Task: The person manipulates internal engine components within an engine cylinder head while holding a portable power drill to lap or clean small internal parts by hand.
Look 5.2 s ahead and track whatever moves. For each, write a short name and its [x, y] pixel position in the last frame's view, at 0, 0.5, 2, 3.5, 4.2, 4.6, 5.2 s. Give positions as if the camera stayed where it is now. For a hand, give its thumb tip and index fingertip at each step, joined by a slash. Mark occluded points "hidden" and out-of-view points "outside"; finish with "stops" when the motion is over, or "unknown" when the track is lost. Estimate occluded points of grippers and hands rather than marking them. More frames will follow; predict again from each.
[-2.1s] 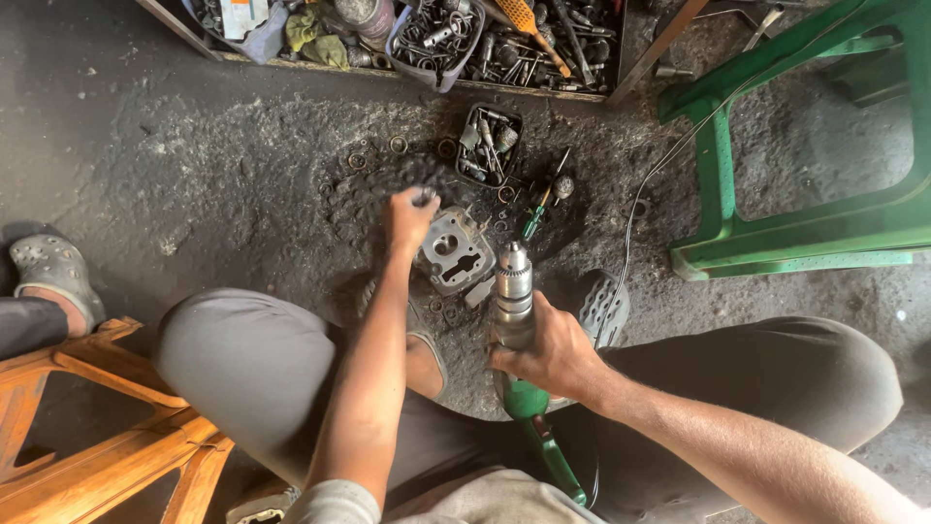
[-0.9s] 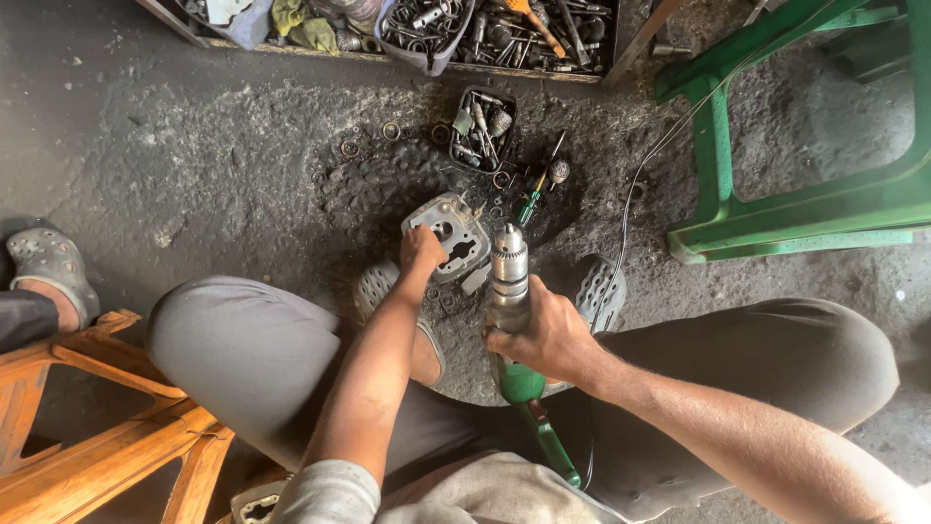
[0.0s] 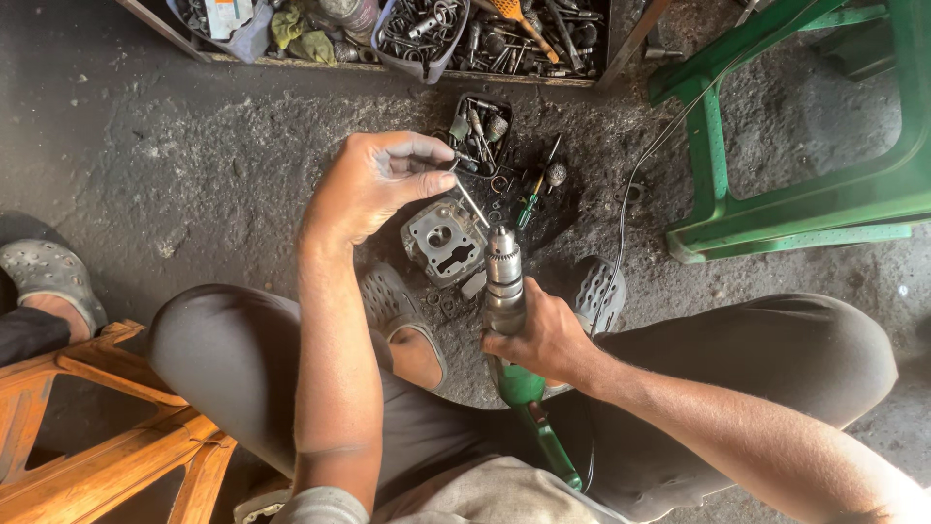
green and silver power drill: [511, 351] [512, 352] [503, 355] [453, 275] [469, 288] [494, 365] [486, 384]
metal engine valve: [468, 196] [486, 200] [483, 214] [348, 170] [400, 173] [483, 185] [498, 231]
left hand: [449, 183]/[451, 155] [471, 192]/[471, 166] [484, 280]/[502, 212] [419, 198]/[407, 200] [441, 213]/[449, 224] [491, 286]/[520, 272] [497, 353]/[533, 311]
right hand: [492, 346]/[510, 304] [493, 345]/[511, 305] [485, 351]/[500, 311] [535, 330]/[505, 277] [522, 368]/[519, 279] [593, 298]/[600, 286] [500, 283]/[498, 275]

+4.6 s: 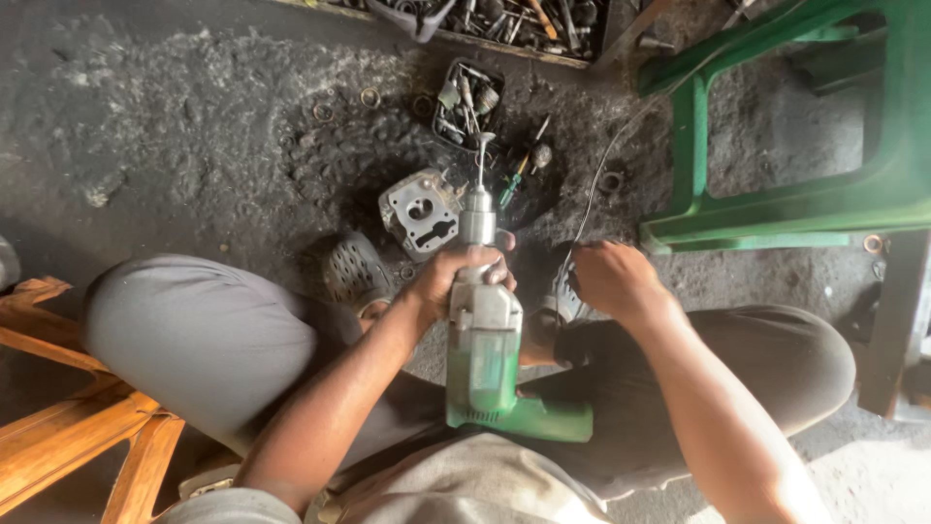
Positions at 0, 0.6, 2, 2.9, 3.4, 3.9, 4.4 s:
metal engine valve: [482, 157] [500, 205] [541, 188] stops
small gray piece of sandpaper: hidden [452, 256] [547, 206] [537, 193] stops
left hand: [486, 262]/[512, 249] [496, 330]/[530, 288] [530, 287]/[528, 259] [528, 282]/[529, 261] stops
right hand: [575, 278]/[581, 267] [480, 261]/[477, 253] [543, 209]/[536, 199] [520, 200]/[519, 194] stops

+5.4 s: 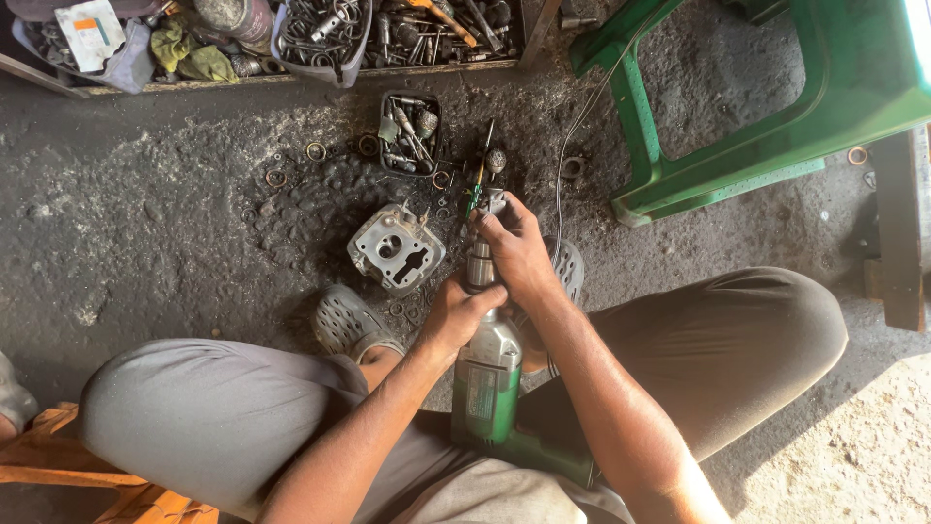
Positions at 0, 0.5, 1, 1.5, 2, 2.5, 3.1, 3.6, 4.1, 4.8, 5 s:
right hand: [474, 214]/[474, 209] [473, 212]/[475, 209] [475, 210]/[476, 205] [474, 212]/[474, 207] [471, 222]/[473, 208] [468, 213]/[473, 208] [471, 207]/[477, 206] [474, 202]/[476, 205] [474, 199]/[473, 206] stops

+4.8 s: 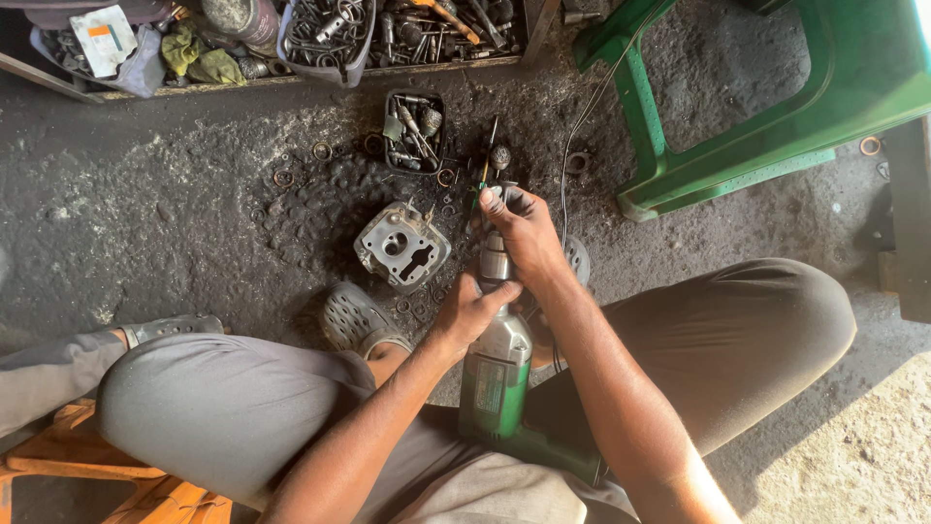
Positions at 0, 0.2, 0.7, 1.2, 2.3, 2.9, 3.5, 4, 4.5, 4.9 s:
right hand: [482, 194]/[482, 211] [481, 194]/[482, 211] [482, 192]/[482, 210] [480, 191]/[482, 209] [479, 191]/[481, 206] [477, 193]/[479, 208] [473, 204]/[480, 208] [477, 209]/[481, 207] [482, 216]/[487, 204] [485, 218]/[491, 209]

